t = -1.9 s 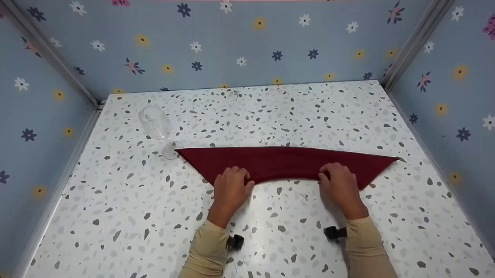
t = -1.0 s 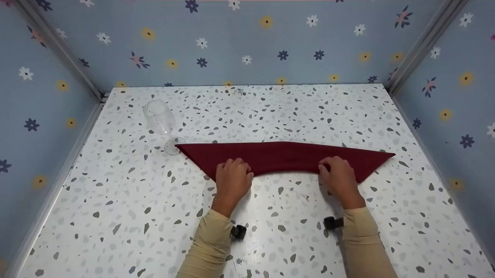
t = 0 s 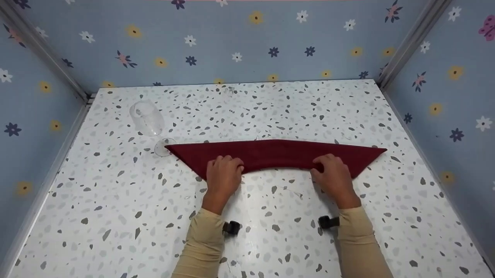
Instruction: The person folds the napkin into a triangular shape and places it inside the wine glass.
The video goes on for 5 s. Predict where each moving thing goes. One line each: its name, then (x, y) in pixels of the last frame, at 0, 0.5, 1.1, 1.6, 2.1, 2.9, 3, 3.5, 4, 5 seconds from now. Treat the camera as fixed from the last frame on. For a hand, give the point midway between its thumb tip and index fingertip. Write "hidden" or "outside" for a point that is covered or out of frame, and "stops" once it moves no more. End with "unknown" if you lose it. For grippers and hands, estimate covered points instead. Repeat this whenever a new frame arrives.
left hand: (237, 162) (233, 163) (229, 160) (230, 162) (229, 159) (225, 159) (225, 160) (226, 161) (224, 160) (215, 155)
right hand: (307, 162) (308, 161) (315, 158) (312, 159) (313, 158) (317, 157) (317, 158) (315, 159) (316, 159) (319, 154)

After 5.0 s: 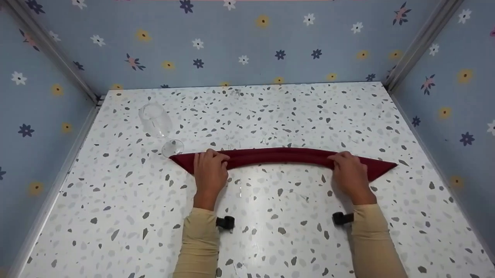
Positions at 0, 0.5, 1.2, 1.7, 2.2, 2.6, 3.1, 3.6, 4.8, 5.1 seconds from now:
left hand: (221, 157) (224, 160) (220, 157) (216, 156) (215, 157) (219, 157) (222, 157) (222, 157) (247, 158) (259, 156)
right hand: (326, 157) (328, 156) (328, 159) (332, 155) (334, 156) (335, 157) (325, 156) (317, 156) stops

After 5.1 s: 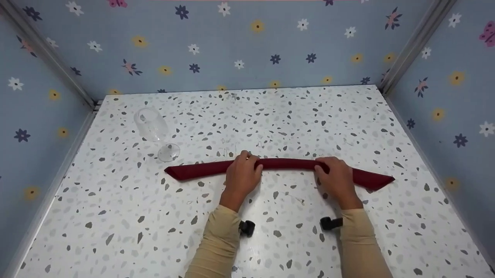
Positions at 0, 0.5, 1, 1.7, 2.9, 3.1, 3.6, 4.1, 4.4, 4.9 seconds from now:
dark red cloth napkin: (279, 164) (279, 164) (280, 163) (279, 165) (279, 170) (279, 170) (281, 173) stops
left hand: (255, 159) (263, 156) (268, 160) (274, 159) (276, 167) (276, 168) (279, 172) (278, 171) (278, 172) (275, 174)

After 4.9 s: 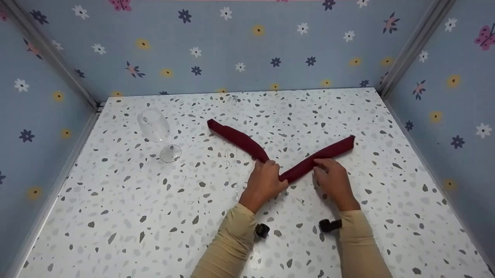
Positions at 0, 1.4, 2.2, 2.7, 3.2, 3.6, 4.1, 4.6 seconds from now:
dark red cloth napkin: (283, 175) (286, 172) (284, 172) (291, 161) (301, 151) (299, 151) (295, 151) (294, 150)
right hand: (309, 160) (305, 161) (303, 163) (302, 163) stops

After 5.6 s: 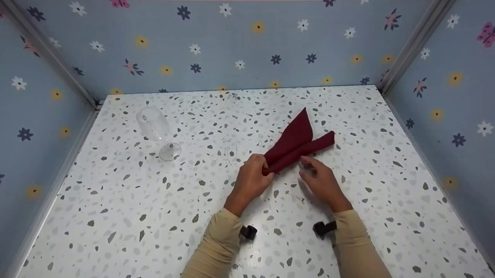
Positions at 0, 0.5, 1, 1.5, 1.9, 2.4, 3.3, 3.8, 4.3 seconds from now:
left hand: (263, 168) (263, 165) (265, 166) (266, 162) (268, 157) (272, 160) (276, 159) (276, 156) (280, 157)
right hand: (295, 160) (297, 156) (297, 155) (298, 154) (299, 153) (302, 150) (298, 151) (299, 153) (302, 153)

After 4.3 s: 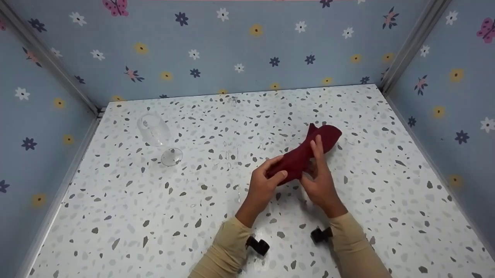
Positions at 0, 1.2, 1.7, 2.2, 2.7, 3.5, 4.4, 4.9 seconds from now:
dark red cloth napkin: (302, 155) (304, 161) (304, 162) (306, 164) (308, 163) stops
left hand: (281, 160) (283, 164) (285, 165) (287, 169) (288, 170) (286, 171) (284, 167) (281, 166)
right hand: (302, 155) (312, 148) (307, 150) (309, 151) (311, 149) (309, 149) (294, 157) (287, 161)

